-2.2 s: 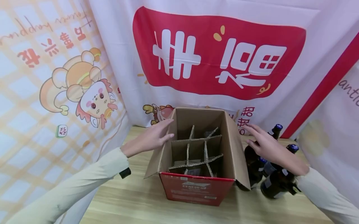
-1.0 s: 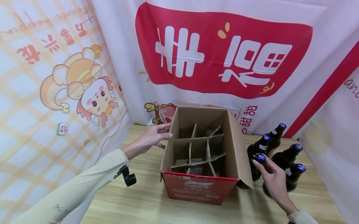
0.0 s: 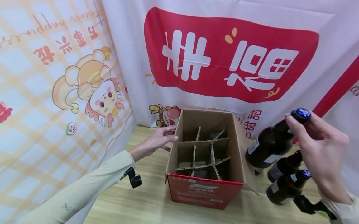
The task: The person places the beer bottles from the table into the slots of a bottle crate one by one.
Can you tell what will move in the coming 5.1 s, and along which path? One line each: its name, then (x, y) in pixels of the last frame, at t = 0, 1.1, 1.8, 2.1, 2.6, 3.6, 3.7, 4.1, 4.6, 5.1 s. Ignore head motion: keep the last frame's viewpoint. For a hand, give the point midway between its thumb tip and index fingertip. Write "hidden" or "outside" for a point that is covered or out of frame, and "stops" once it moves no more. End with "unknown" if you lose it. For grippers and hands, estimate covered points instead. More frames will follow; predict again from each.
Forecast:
brown beer bottle with blue cap: (272, 143) (198, 119) (191, 125) (189, 131) (187, 135) stops
right hand: (285, 115) (201, 93) (187, 107) (186, 123) (184, 129) (241, 121) (246, 125) (266, 136) (263, 142) (260, 140)

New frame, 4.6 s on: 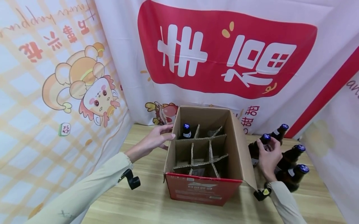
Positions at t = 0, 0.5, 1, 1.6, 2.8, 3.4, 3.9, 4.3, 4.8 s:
brown beer bottle with blue cap: (256, 150) (255, 148) (257, 148) (268, 132) (205, 113) (202, 125) (206, 131) stops
right hand: (261, 138) (258, 136) (259, 136) (278, 102) (208, 88) (201, 114) (203, 126) (202, 118) (215, 118)

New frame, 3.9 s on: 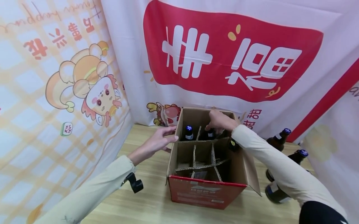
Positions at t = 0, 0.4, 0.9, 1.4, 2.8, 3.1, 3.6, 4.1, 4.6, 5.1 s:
brown beer bottle with blue cap: (278, 191) (278, 191) (278, 191) (278, 191) (285, 187) (273, 176) (258, 155) (260, 153) (268, 146) (277, 134)
right hand: (206, 128) (205, 120) (219, 120) (233, 122) (291, 174) (275, 161) (255, 145) (257, 143) (270, 132) (287, 106)

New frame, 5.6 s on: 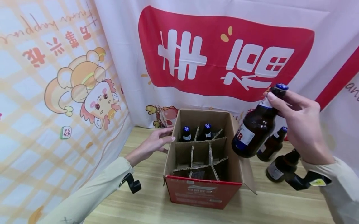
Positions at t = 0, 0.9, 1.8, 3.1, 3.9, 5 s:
brown beer bottle with blue cap: (256, 126) (202, 140) (181, 154) (181, 159) stops
right hand: (268, 92) (201, 109) (177, 141) (185, 140) (220, 118) (282, 147)

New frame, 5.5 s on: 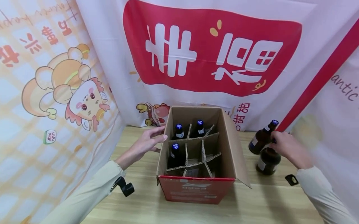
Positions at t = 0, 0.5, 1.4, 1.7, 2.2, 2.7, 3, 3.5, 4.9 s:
brown beer bottle with blue cap: (269, 158) (259, 154) (247, 144) (246, 144) (248, 144) (252, 134) (257, 121) (235, 115) (191, 142)
right hand: (268, 145) (262, 142) (248, 133) (246, 134) (252, 133) (255, 113) (263, 98) (244, 87) (187, 125)

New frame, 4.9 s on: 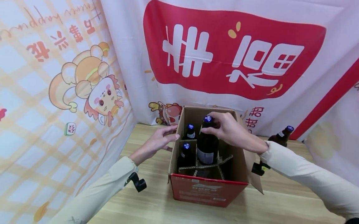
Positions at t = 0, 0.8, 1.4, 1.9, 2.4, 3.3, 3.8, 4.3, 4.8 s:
brown beer bottle with blue cap: (208, 143) (206, 148) (205, 151) (206, 153) stops
right hand: (200, 126) (205, 134) (202, 140) (203, 144) (205, 135) (232, 116) (250, 115) (272, 115) (284, 127)

